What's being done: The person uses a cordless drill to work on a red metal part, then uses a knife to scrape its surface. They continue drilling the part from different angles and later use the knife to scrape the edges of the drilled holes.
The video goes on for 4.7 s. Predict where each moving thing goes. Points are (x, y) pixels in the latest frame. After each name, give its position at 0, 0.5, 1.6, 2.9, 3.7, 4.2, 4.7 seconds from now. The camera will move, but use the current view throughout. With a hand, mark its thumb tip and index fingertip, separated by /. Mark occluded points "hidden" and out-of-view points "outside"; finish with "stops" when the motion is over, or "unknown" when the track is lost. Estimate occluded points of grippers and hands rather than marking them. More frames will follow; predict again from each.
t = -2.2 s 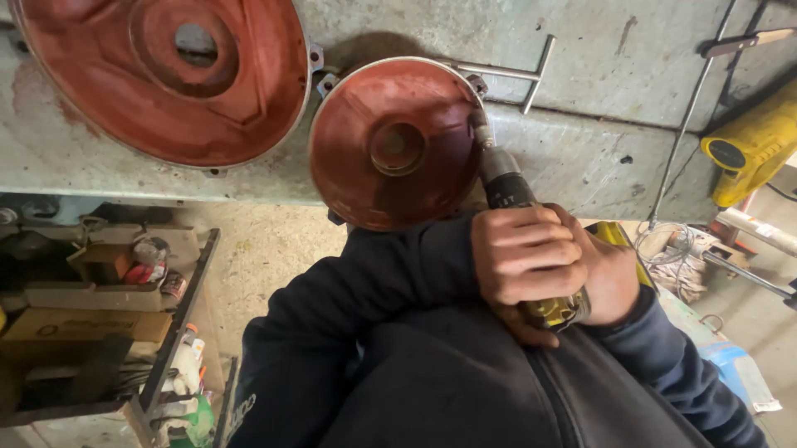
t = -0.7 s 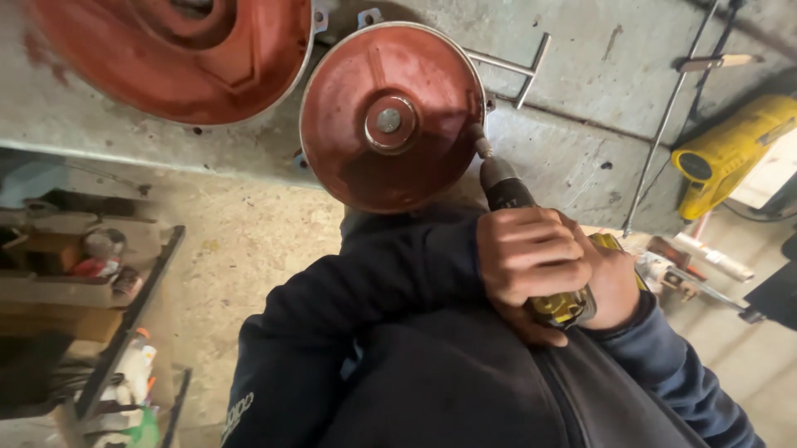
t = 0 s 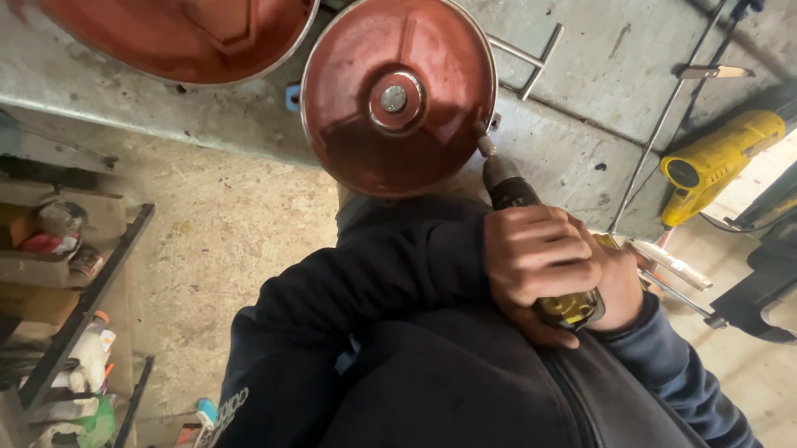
yellow and black cordless drill: (536, 243) (546, 233) (532, 244) (582, 76) (579, 81) (578, 44) (578, 44)
knife with dark handle: (715, 72) (715, 72) (715, 72) (715, 72) (715, 72) (667, 182) (627, 274)
left hand: (582, 347)/(589, 275) (608, 355)/(614, 268) (614, 345)/(612, 267) (461, 307)/(462, 283) (451, 307)/(443, 284) (262, 218)/(232, 181) outside
right hand: (547, 272)/(549, 232) (579, 282)/(595, 260) (582, 316)/(547, 240) (578, 110)/(611, 74) (605, 113)/(612, 86) (625, 35)/(628, 32) (596, 234)/(576, 220)

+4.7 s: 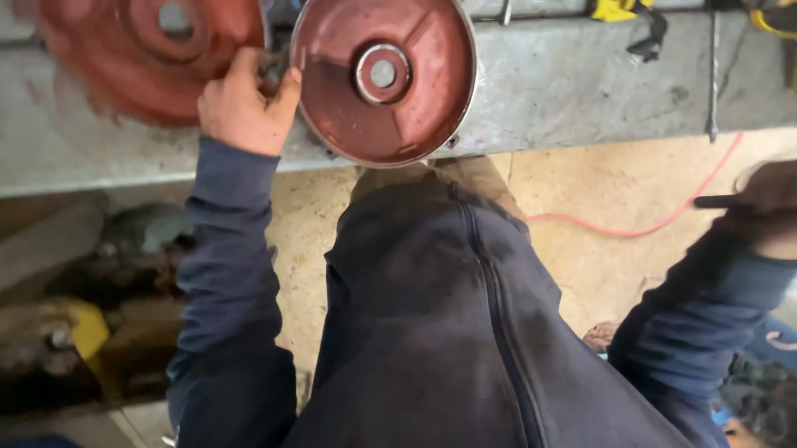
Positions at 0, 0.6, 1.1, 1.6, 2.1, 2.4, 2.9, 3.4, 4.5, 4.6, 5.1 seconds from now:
dark red round motor end cover with shiny rim: (384, 72) (401, 86) (432, 118) (521, 148) (579, 104) (583, 114) (593, 114) (597, 124) (606, 134) (601, 133) (599, 130)
knife with dark handle: (729, 202) (527, 206) (491, 189) (516, 176) (552, 104) (534, 137) (532, 120) (506, 137) (537, 132) stops
left hand: (291, 67)/(268, 58) (329, 44)/(310, 15) (384, 97)/(385, 77) (480, 122)/(488, 107) (519, 87)/(526, 74) (529, 140)/(569, 90) (570, 128)/(614, 86) (589, 134)/(623, 102) (571, 138)/(629, 108) stops
right hand: (738, 164)/(709, 156) (524, 215)/(520, 206) (493, 204)/(493, 180) (513, 180)/(518, 180) (553, 111)/(557, 106) (537, 151)/(541, 139) (528, 158)/(544, 116) (511, 167)/(512, 128) (531, 162)/(542, 125) stops

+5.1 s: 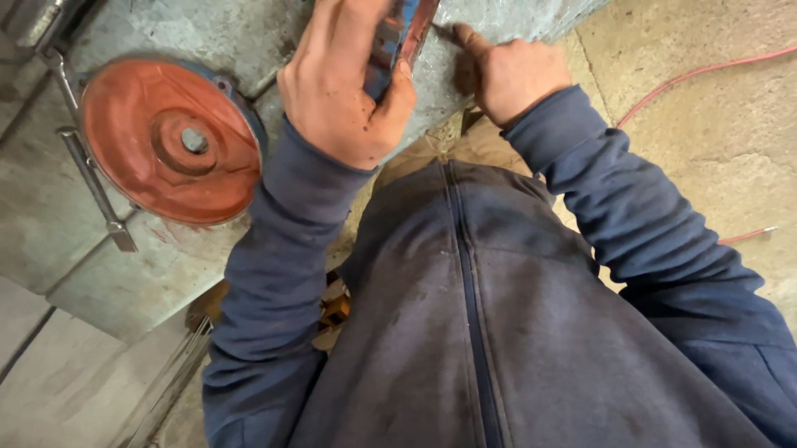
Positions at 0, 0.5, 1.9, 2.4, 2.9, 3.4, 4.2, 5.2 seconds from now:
dark red round motor end cover with shiny rim: (401, 35) (409, 37) (427, 43) (424, 32) (476, 13) (471, 8) (464, 13) (453, 17)
knife with dark handle: (452, 34) (433, 71) (448, 62) (448, 67) (454, 57) (454, 24) (439, 55) (455, 9)
left hand: (400, 61)/outside (403, 67)/(401, 1) (429, 98)/(416, 39) (437, 73)/(413, 9) (470, 114)/(459, 54) (474, 121)/(466, 65) (463, 122)/(458, 70) (443, 120)/(431, 66)
right hand: (471, 67)/(458, 23) (467, 85)/(442, 53) (472, 92)/(449, 62) (463, 92)/(453, 58) (457, 63)/(450, 34) (458, 37)/(448, 19) (445, 50)/(437, 34) (450, 26)/(439, 13)

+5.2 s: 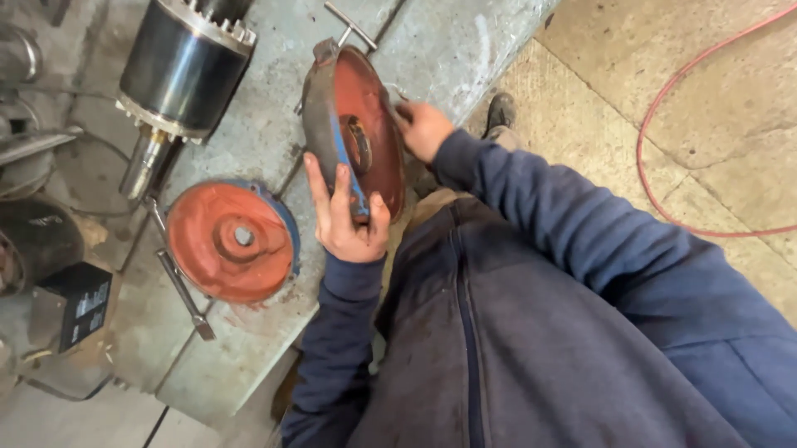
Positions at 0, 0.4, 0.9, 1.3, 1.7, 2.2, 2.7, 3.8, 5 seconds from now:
dark red round motor end cover with shiny rim: (354, 134) (354, 136) (370, 124) (366, 126) (367, 120) (372, 119) (379, 122) (387, 119) (381, 184)
knife with dark handle: (401, 112) (423, 100) (476, 54) (465, 80) (466, 108) (472, 101) (469, 111) (475, 94) (507, 112)
left hand: (372, 198)/(343, 168) (365, 192)/(337, 161) (393, 186)/(374, 153) (396, 183)/(380, 153) (395, 182)/(380, 151) (400, 182)/(384, 151) (398, 183)/(386, 153) (403, 182)/(383, 146) (371, 252)/(341, 238)
right hand: (398, 125)/(392, 117) (439, 110)/(426, 95) (438, 68)/(433, 59) (430, 98)/(429, 85) (432, 115)/(428, 102) (436, 111)/(434, 99) (438, 130)/(441, 125) (437, 95)/(436, 86) (508, 121)/(494, 110)

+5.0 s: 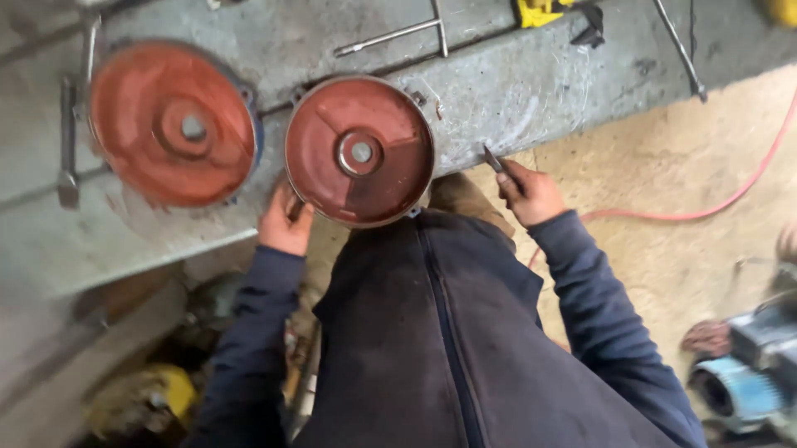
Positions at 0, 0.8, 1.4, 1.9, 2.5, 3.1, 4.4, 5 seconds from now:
dark red round motor end cover with shiny rim: (360, 152) (311, 127) (311, 118) (304, 111) (300, 107) (297, 103) (301, 119) (308, 123)
knife with dark handle: (501, 169) (455, 172) (391, 104) (388, 107) (387, 106) (383, 103) (481, 160) (468, 174)
left hand: (311, 204)/(290, 173) (291, 60)/(294, 26) (292, 55)/(307, 41) (290, 52)/(304, 40) (289, 54)/(304, 41) (291, 54)/(305, 43) (287, 63)/(302, 52) (288, 55)/(299, 46)
right hand: (497, 177)/(492, 160) (450, 196)/(459, 178) (392, 133)/(403, 107) (388, 136)/(399, 110) (388, 140)/(396, 108) (393, 149)/(389, 103) (482, 184)/(463, 196) (463, 183)/(458, 188)

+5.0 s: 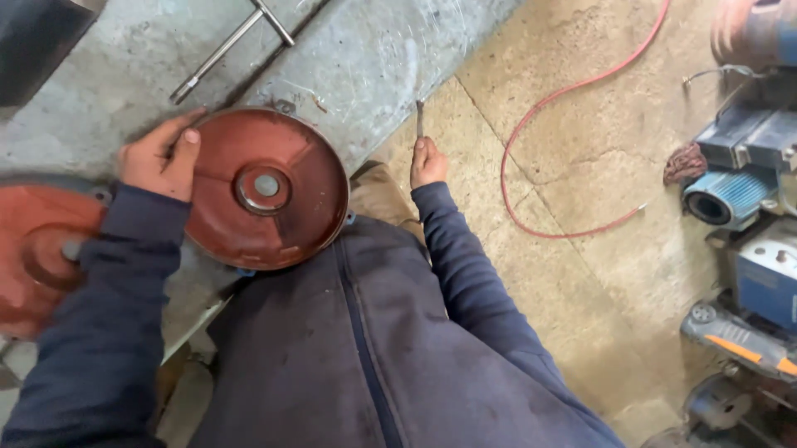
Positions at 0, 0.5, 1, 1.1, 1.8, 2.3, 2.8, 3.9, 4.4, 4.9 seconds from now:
dark red round motor end cover with shiny rim: (265, 189) (275, 181) (417, 110) (453, 116) (453, 116) (373, 148) (255, 176) (202, 171) (211, 187) (221, 185)
knife with dark handle: (420, 131) (429, 155) (484, 86) (506, 71) outside (473, 136) (410, 151) (323, 94) (373, 126) (370, 144)
left hand: (193, 131)/(196, 114) (193, 116)/(195, 99) (247, 133)/(223, 107) (282, 143)/(259, 121) (358, 237)/(340, 221) (256, 157)/(236, 141) (212, 130)/(193, 100) (190, 124)/(197, 94) (241, 109)/(259, 99) (256, 114)/(270, 102)
right hand: (420, 142)/(417, 148) (433, 165)/(434, 164) (487, 75)/(477, 83) (512, 57)/(500, 70) outside (473, 142)/(469, 145) (415, 153)/(419, 148) (313, 98)/(338, 99) (355, 138)/(369, 132) (341, 155)/(370, 152)

